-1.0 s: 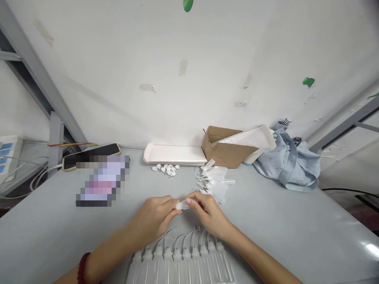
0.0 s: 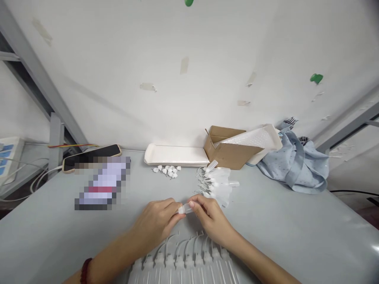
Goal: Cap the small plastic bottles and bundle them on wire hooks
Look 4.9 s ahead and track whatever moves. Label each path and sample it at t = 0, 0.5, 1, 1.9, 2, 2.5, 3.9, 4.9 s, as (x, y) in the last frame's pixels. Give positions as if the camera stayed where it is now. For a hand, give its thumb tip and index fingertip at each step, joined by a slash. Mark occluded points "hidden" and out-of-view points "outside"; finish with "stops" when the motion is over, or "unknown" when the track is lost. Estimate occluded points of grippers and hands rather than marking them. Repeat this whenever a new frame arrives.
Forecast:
small translucent bottle with white needle cap: (188, 207) (188, 208) (190, 206) (189, 211) (189, 213) (187, 205) (221, 173) (226, 174)
white needle-tip cap: hidden hidden hidden hidden hidden hidden (158, 172) (150, 194)
left hand: (182, 210)/(177, 218) (183, 212)/(176, 223) (183, 210)/(180, 222) (181, 216)/(178, 228) (181, 216)/(177, 228) (184, 204)/(178, 220) (153, 181)/(160, 176) (154, 195)/(153, 197)
right hand: (190, 201)/(188, 211) (189, 201)/(188, 212) (191, 195)/(197, 214) (191, 200)/(195, 217) (190, 200)/(196, 217) (188, 204)/(183, 206) (217, 172)/(214, 168) (222, 173)/(221, 169)

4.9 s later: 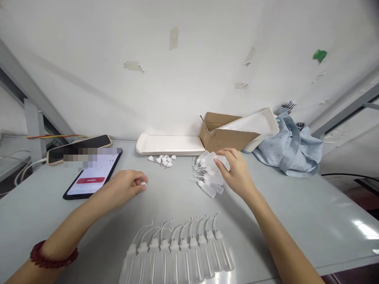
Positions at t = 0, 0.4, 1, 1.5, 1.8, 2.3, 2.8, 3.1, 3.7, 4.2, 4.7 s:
small translucent bottle with tether: (224, 252) (224, 252) (229, 252) (205, 201) (193, 189) (189, 192) (189, 197) (191, 195) (189, 195) (193, 196) (190, 205)
white needle-tip cap: (143, 184) (154, 188) (157, 188) (168, 189) (173, 194) (177, 197) (177, 195) (180, 194) (179, 193) (180, 197) (179, 206)
left hand: (147, 184)/(147, 186) (167, 189)/(155, 199) (168, 188)/(156, 196) (177, 190)/(168, 190) (182, 198)/(175, 195) (182, 201)/(178, 197) (181, 197)/(181, 197) (181, 198)/(183, 196) (180, 190)/(178, 188) (180, 201)/(182, 207) (182, 209)/(171, 227)
right hand: (218, 160)/(216, 156) (230, 207)/(250, 215) (228, 243)/(246, 250) (204, 201)/(209, 205) (189, 192)/(191, 189) (185, 197)/(187, 190) (185, 200)/(186, 195) (185, 200)/(187, 193) (187, 201)/(189, 195) (186, 201)/(187, 199) (191, 206)/(188, 204)

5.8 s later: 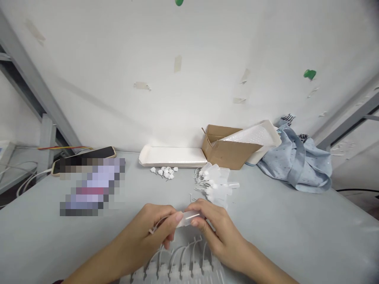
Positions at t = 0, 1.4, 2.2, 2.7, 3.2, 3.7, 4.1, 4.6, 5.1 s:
small translucent bottle with tether: (189, 218) (194, 206) (211, 182) (221, 169) (227, 177) (223, 174) stops
small translucent bottle with tether: (219, 274) (219, 274) (219, 274) (219, 274) (219, 274) (219, 274) outside (232, 278) (202, 221)
white needle-tip cap: (178, 221) (181, 208) (200, 180) (211, 169) hidden hidden hidden hidden hidden
white needle-tip cap: hidden hidden hidden (157, 171) (155, 174) (163, 192) (170, 202) (173, 207) (182, 215)
left hand: (182, 216)/(168, 243) (180, 209)/(178, 234) (169, 190)/(172, 187) (151, 178)/(161, 172) (151, 179)/(158, 177) (167, 193)/(165, 189) (175, 203)/(170, 202) (179, 209)/(174, 206) (184, 215)/(182, 212)
right hand: (193, 216)/(185, 218) (194, 207)/(188, 204) (212, 185)/(208, 181) (228, 169)/(226, 167) (222, 176)/(222, 173) (230, 249)/(240, 257) (228, 278)/outside (228, 280)/outside (201, 226)/(209, 229)

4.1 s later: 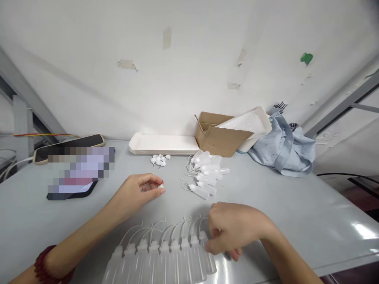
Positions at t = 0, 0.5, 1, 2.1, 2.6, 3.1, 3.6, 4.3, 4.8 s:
small translucent bottle with tether: (208, 254) (217, 249) (192, 203) (185, 204) stops
white needle-tip cap: (161, 186) (164, 191) (172, 197) (175, 199) stops
left hand: (166, 188)/(162, 186) (170, 193)/(166, 191) (174, 197)/(173, 194) (176, 198)/(175, 200) (177, 198)/(173, 199) (177, 203)/(178, 202) (175, 202)/(177, 206) (177, 206)/(179, 203) (178, 204)/(179, 204)
right hand: (214, 249)/(238, 260) (214, 251)/(234, 255) (190, 207)/(198, 209) (175, 207)/(179, 205) (177, 205)/(182, 204) (182, 203)/(185, 203) (180, 205)/(185, 203) (180, 206)/(183, 203) (179, 206)/(181, 202)

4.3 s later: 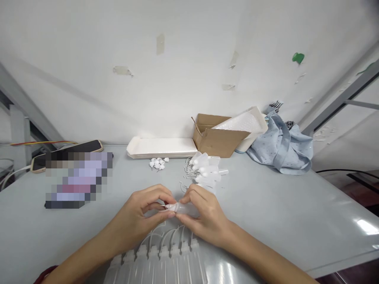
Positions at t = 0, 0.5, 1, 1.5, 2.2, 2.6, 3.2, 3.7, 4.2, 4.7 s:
small translucent bottle with tether: (186, 209) (186, 207) (186, 207) (182, 204) (184, 199) (184, 205) (180, 211) (181, 207) (180, 211) (183, 197)
white needle-tip cap: (172, 207) (172, 205) (172, 206) (170, 202) (173, 201) (172, 209) (174, 216) (172, 211) (173, 215) (175, 197)
left hand: (176, 209)/(178, 207) (176, 208)/(178, 208) (173, 208)/(178, 209) (174, 200)/(168, 222) (175, 205)/(165, 223) (173, 209)/(154, 226) (171, 220)/(163, 232) (173, 212)/(154, 229) (171, 218)/(164, 231) (166, 199)/(167, 199)
right hand: (178, 209)/(181, 206) (178, 210)/(180, 205) (174, 213)/(180, 207) (177, 211)/(181, 203) (182, 199)/(182, 203) (180, 203)/(179, 209) (177, 198)/(189, 211) (179, 203)/(177, 212) (177, 198)/(189, 214) (183, 186)/(191, 201)

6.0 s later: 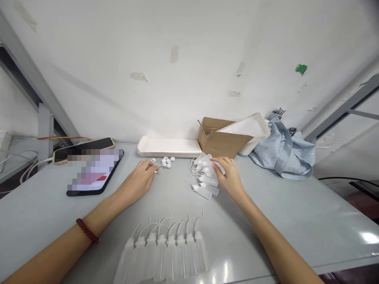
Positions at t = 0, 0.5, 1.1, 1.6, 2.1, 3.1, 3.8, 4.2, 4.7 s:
small translucent bottle with tether: (202, 252) (202, 252) (205, 246) (196, 207) (186, 196) (189, 196) (188, 193) (187, 197) (188, 196)
white needle-tip cap: (158, 170) (164, 175) (167, 182) (174, 187) (176, 190) (179, 193) (178, 192) (177, 196) (177, 196)
left hand: (155, 173)/(160, 171) (167, 176)/(167, 176) (171, 180)/(170, 183) (176, 184)/(180, 181) (179, 191)/(176, 190) (179, 195)/(176, 198) (180, 194)/(184, 200) (180, 192)/(170, 215) (177, 191)/(174, 209)
right hand: (214, 164)/(209, 162) (207, 203)/(213, 208) (206, 243)/(230, 252) (196, 211)/(207, 221) (183, 200)/(188, 200) (189, 196)/(190, 198) (192, 195)/(192, 198) (189, 198)/(188, 201) (184, 200)/(189, 197)

